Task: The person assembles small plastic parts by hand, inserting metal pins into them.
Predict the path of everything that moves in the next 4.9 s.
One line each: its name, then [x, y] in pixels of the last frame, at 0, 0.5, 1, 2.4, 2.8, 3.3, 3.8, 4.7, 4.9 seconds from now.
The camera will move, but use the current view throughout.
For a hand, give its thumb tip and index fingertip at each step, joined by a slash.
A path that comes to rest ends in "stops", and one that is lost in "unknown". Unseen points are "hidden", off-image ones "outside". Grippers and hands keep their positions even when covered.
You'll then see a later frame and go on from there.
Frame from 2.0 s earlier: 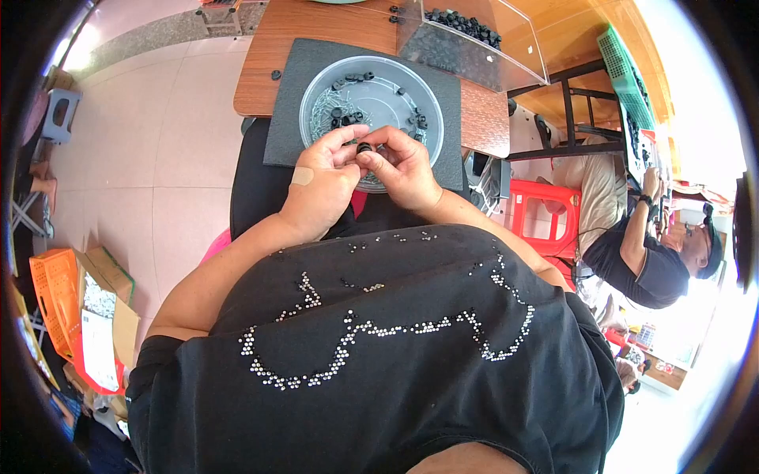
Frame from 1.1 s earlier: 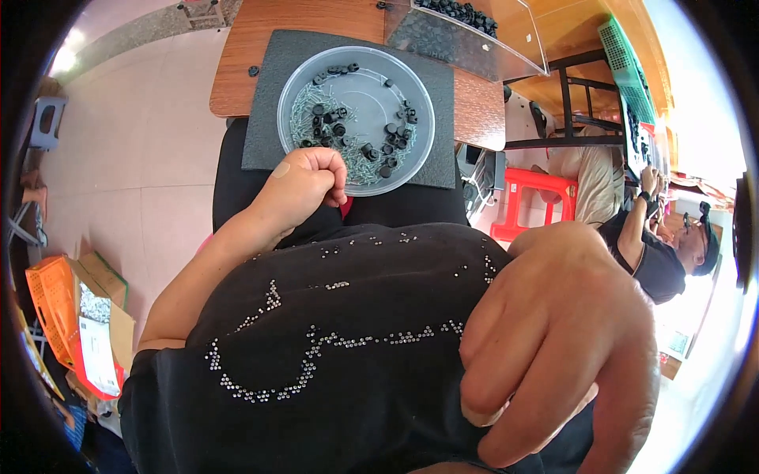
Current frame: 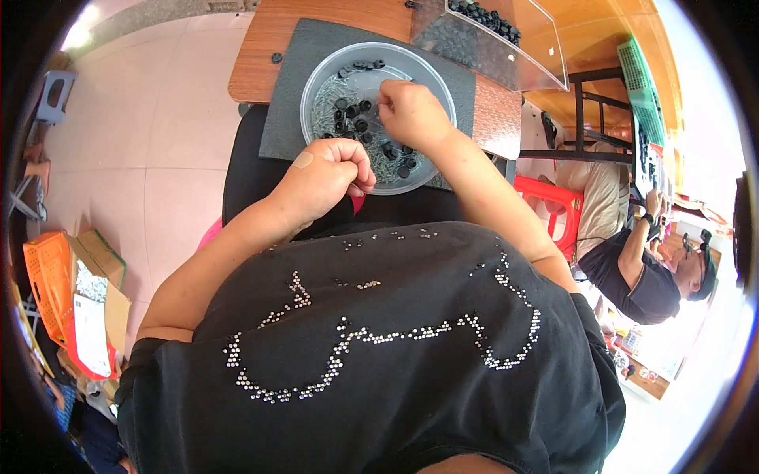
thin metal pin: hidden hidden hidden [371, 137] [372, 137] [374, 136] [358, 116] [361, 111] [365, 116]
left hand: [359, 169]/[366, 176] [359, 168]/[366, 175] [359, 164]/[370, 168] [354, 124]/[366, 120] [360, 126]/[366, 121] [366, 131]/[373, 127] [346, 118]/[358, 112] [346, 110]/[364, 109] [350, 112]/[371, 112]
right hand: [391, 100]/[391, 97] [443, 79]/[438, 72] [419, 90]/[417, 82] [384, 138]/[381, 133] [386, 139]/[384, 135] [382, 141]/[385, 138] [383, 115]/[382, 101] [369, 129]/[370, 106] [370, 131]/[370, 108]

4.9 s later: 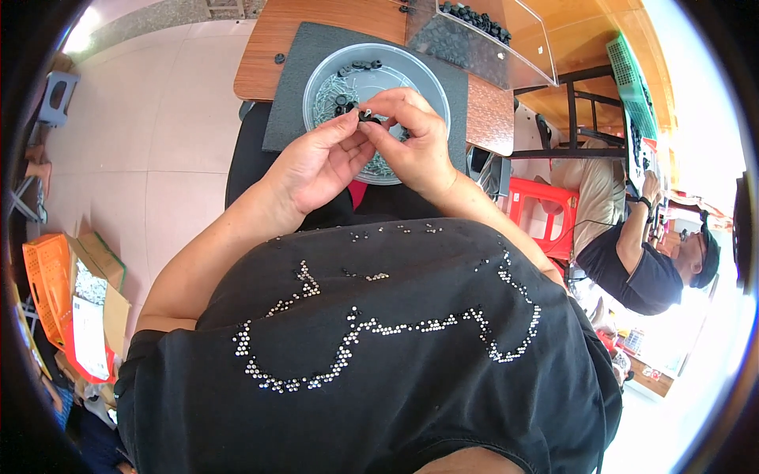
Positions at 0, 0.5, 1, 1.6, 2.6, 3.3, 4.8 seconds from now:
small black plastic part: [364, 116] [409, 111] [391, 126] [382, 125] [383, 123] [384, 121] [379, 129]
thin metal pin: [366, 111] [408, 106] hidden hidden hidden hidden hidden
left hand: [352, 108]/[372, 108] [355, 114]/[368, 107] [358, 116]/[369, 104] [364, 119]/[377, 108] [364, 119]/[377, 106] [368, 122]/[381, 108] [375, 136]/[386, 115]
right hand: [370, 126]/[371, 104] [406, 121]/[407, 98] [392, 133]/[395, 116] [387, 133]/[391, 117] [390, 129]/[392, 116] [394, 129]/[400, 118] [385, 137]/[389, 119]

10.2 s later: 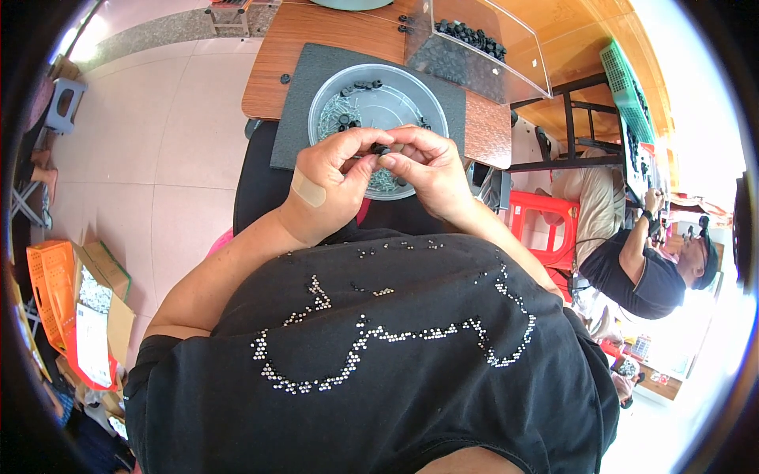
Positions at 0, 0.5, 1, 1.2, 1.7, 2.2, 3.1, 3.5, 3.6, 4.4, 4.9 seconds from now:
left hand: [378, 156]/[391, 136] [376, 156]/[385, 137] [379, 156]/[386, 135] [379, 157]/[387, 138] [381, 158]/[390, 134] [379, 157]/[393, 132] [374, 158]/[394, 142] [374, 165]/[395, 138] [374, 165]/[393, 137] [371, 150]/[386, 112] [379, 147]/[385, 113]

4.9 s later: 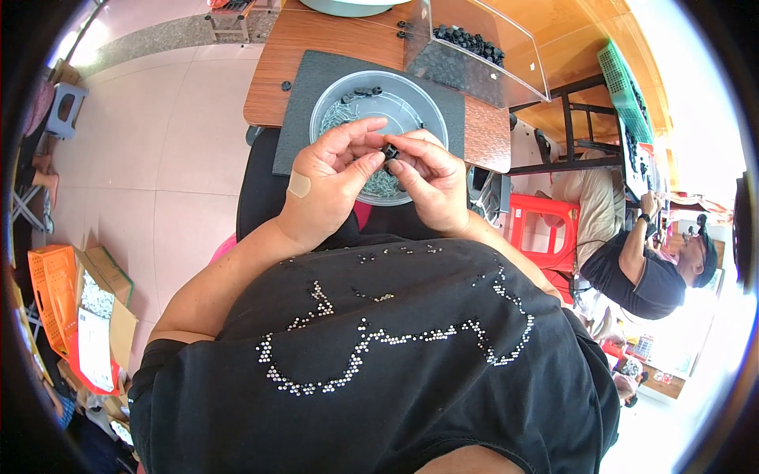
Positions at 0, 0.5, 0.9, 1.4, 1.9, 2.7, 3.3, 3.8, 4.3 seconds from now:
small black plastic part: hidden hidden hidden [374, 157] [354, 148] hidden hidden [366, 125] [415, 154]
round black plastic cap: hidden hidden hidden hidden hidden hidden [362, 162] [336, 149] [389, 174]
thin metal pin: hidden hidden hidden hidden hidden [425, 130] [445, 144] [433, 152] [429, 155]
left hand: [382, 153]/[388, 120] [351, 140]/[361, 123] [332, 137]/[346, 126] [368, 152]/[375, 144] [354, 143]/[362, 135] [348, 135]/[353, 134] [369, 167]/[369, 157] [365, 122]/[367, 120] [412, 148]/[416, 149]
right hand: [396, 164]/[392, 139] [484, 60]/[487, 46] [425, 128]/[422, 117] [382, 165]/[387, 152] [413, 115]/[409, 110] [440, 135]/[432, 129] [460, 143]/[455, 134] [447, 148]/[441, 143] [442, 153]/[435, 150]

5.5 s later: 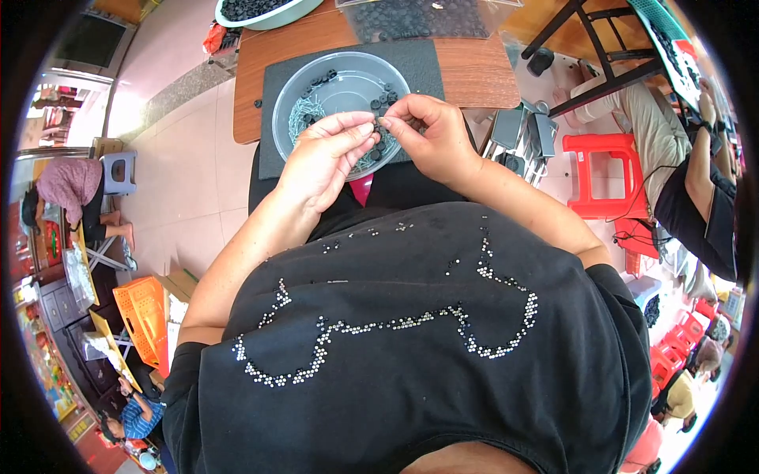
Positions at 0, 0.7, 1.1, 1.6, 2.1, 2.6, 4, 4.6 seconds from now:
round black plastic cap: hidden [364, 150] [357, 141] [352, 126] [364, 129] [372, 129] stops
left hand: [365, 121]/[372, 114] [367, 127]/[379, 106] [358, 127]/[371, 114] [342, 108]/[364, 116] [352, 119]/[367, 115] [360, 124]/[372, 113] stops
right hand: [389, 118]/[392, 119] [384, 133]/[381, 116] [392, 122]/[388, 109] [389, 129]/[392, 114] [391, 132]/[390, 115] [390, 136]/[389, 121] [391, 131]/[391, 118] [392, 129]/[389, 119]

